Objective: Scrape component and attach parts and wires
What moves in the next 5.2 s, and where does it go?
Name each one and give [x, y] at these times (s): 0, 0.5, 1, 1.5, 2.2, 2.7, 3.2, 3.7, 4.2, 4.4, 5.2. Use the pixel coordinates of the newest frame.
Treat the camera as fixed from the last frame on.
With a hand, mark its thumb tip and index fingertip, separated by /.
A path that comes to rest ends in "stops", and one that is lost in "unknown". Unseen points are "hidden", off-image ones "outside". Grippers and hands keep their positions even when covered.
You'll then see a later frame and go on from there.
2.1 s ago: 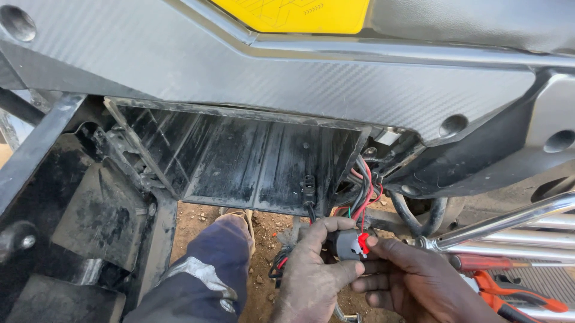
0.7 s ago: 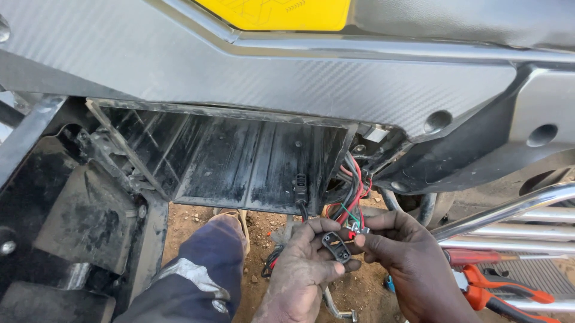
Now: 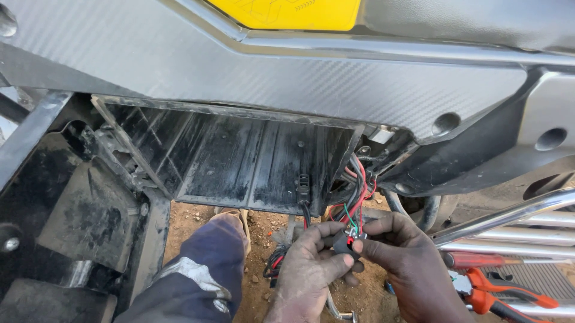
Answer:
black plastic switch housing: [344, 247] [346, 246] [367, 243] [346, 234] [349, 254] [351, 246] [340, 242] stops
red switch with green and red wires: [353, 236] [356, 237] [366, 243] [361, 228] [352, 236] [359, 239] [349, 238] [344, 238] stops
left hand: [353, 258]/[343, 228] [355, 260]/[347, 228] [370, 264]/[361, 219] [341, 233]/[336, 213] [342, 236]/[342, 235] [356, 254]/[350, 230] [347, 250]/[347, 224] [337, 250]/[342, 226] [339, 250]/[340, 223] stops
right hand: [353, 242]/[367, 234] [355, 247]/[367, 237] [378, 237]/[364, 231] [372, 234]/[377, 227] [352, 240]/[364, 238] [360, 242]/[371, 243] [349, 243]/[357, 245] [347, 249]/[355, 246] [345, 248]/[352, 244] [347, 249]/[352, 245] [355, 247]/[350, 238]

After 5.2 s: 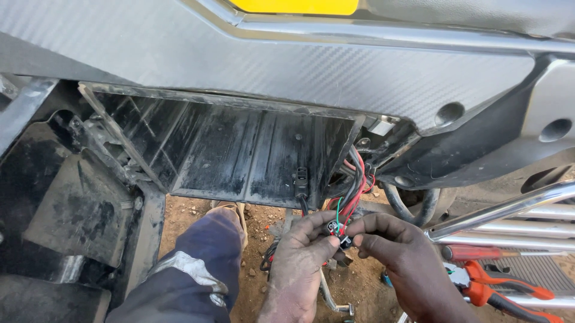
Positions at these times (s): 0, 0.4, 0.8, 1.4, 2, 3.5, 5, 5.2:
black plastic switch housing: [338, 235] [336, 233] [336, 233] [335, 234] [341, 239] [345, 237] [354, 245] [349, 247]
red switch with green and red wires: [339, 231] [340, 231] [342, 232] [340, 233] [344, 236] [353, 234] [361, 238] [358, 239]
left hand: [337, 241]/[337, 214] [340, 240]/[337, 216] [340, 242]/[339, 216] [339, 243]/[339, 217] [339, 240]/[345, 220] [342, 242]/[343, 220] [357, 265]/[355, 233] [353, 270]/[355, 231]
right hand: [353, 242]/[348, 233] [347, 240]/[343, 231] [344, 240]/[344, 234] [341, 242]/[342, 240] [347, 235]/[340, 237] [359, 237]/[360, 225] [364, 243]/[365, 240] [359, 244]/[372, 246]

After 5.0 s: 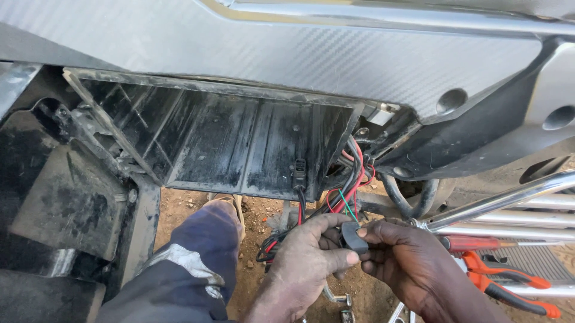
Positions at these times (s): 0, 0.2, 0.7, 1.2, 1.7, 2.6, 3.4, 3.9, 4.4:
black plastic switch housing: [354, 238] [349, 240] [335, 239] [315, 230] [327, 233] [336, 233] [334, 230] [338, 233] [341, 236]
red switch with green and red wires: [361, 231] [358, 232] [347, 234] [351, 228] [353, 227] [345, 230] [342, 229] [347, 229] [350, 230]
left hand: [357, 258]/[356, 226] [353, 264]/[355, 224] [347, 265]/[349, 225] [325, 264]/[333, 212] [327, 264]/[334, 214] [346, 257]/[348, 214] [345, 254]/[347, 213] [346, 255]/[346, 213] [348, 257]/[351, 216]
right hand: [364, 236]/[365, 234] [359, 237]/[372, 240] [343, 237]/[342, 229] [355, 225]/[353, 218] [358, 228]/[360, 222] [351, 229]/[362, 232] [344, 227]/[357, 230] [345, 233]/[360, 233] [349, 236]/[360, 236]

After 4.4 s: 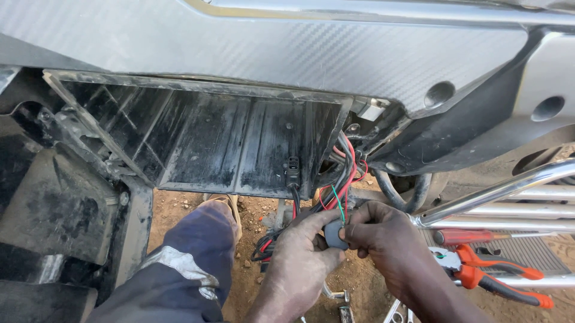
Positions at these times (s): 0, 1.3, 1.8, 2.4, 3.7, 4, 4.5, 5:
red switch with green and red wires: [344, 228] [332, 227] [333, 227] [331, 227] [331, 226] [330, 227] [343, 220] [335, 223]
left hand: [343, 255]/[345, 214] [334, 250]/[332, 207] [332, 253]/[333, 206] [331, 250]/[330, 204] [327, 234]/[340, 211] [328, 240]/[344, 213] [351, 243]/[339, 212] [347, 235]/[327, 201]
right hand: [343, 234]/[354, 233] [342, 227]/[342, 223] [338, 231]/[341, 233] [341, 223]/[338, 233] [335, 224]/[338, 231] [335, 229]/[338, 235] [349, 217]/[347, 215] [342, 209]/[339, 222]

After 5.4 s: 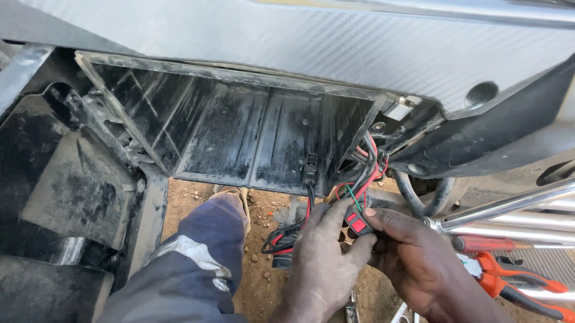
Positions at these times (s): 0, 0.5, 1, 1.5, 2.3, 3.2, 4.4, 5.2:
black plastic switch housing: [358, 223] [352, 225] [350, 229] [352, 232] [352, 240] [347, 235] [350, 230] [352, 217]
left hand: [370, 238]/[354, 200] [367, 248]/[366, 205] [365, 248]/[352, 204] [361, 249]/[354, 204] [362, 255]/[366, 214] [362, 255]/[366, 211] [362, 248]/[355, 203] [371, 233]/[360, 208]
right hand: [368, 213]/[356, 212] [351, 224]/[363, 222] [360, 225]/[358, 223] [359, 229]/[362, 231] [364, 240]/[374, 245] [357, 230]/[361, 238] [354, 220]/[365, 228] [364, 208]/[364, 216]

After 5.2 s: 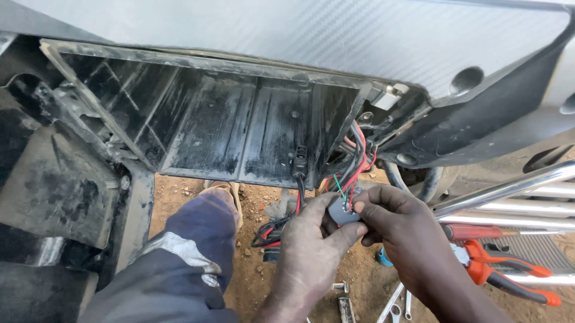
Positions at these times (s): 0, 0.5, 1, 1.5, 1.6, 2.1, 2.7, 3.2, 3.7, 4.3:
black plastic switch housing: [343, 212] [350, 207] [350, 208] [350, 212] [350, 212] [342, 221] [346, 213] [333, 207] [328, 206] [322, 203]
red switch with green and red wires: [348, 208] [350, 210] [348, 212] [347, 215] [347, 214] [343, 213] [350, 206] [336, 195] [330, 201] [324, 197]
left hand: [362, 227]/[351, 202] [356, 226]/[342, 191] [348, 224]/[341, 193] [334, 211]/[339, 201] [334, 211]/[338, 201] [339, 219]/[340, 200] [345, 209]/[346, 191] [334, 203]/[333, 186] [321, 206]/[333, 189] [316, 196]/[325, 187]
right hand: [355, 203]/[355, 210] [364, 198]/[359, 202] [365, 199]/[361, 201] [361, 201]/[360, 205] [361, 202]/[358, 204] [349, 214]/[354, 222] [353, 214]/[359, 209] [344, 222]/[335, 207] [345, 227]/[341, 219] [361, 251]/[348, 242]

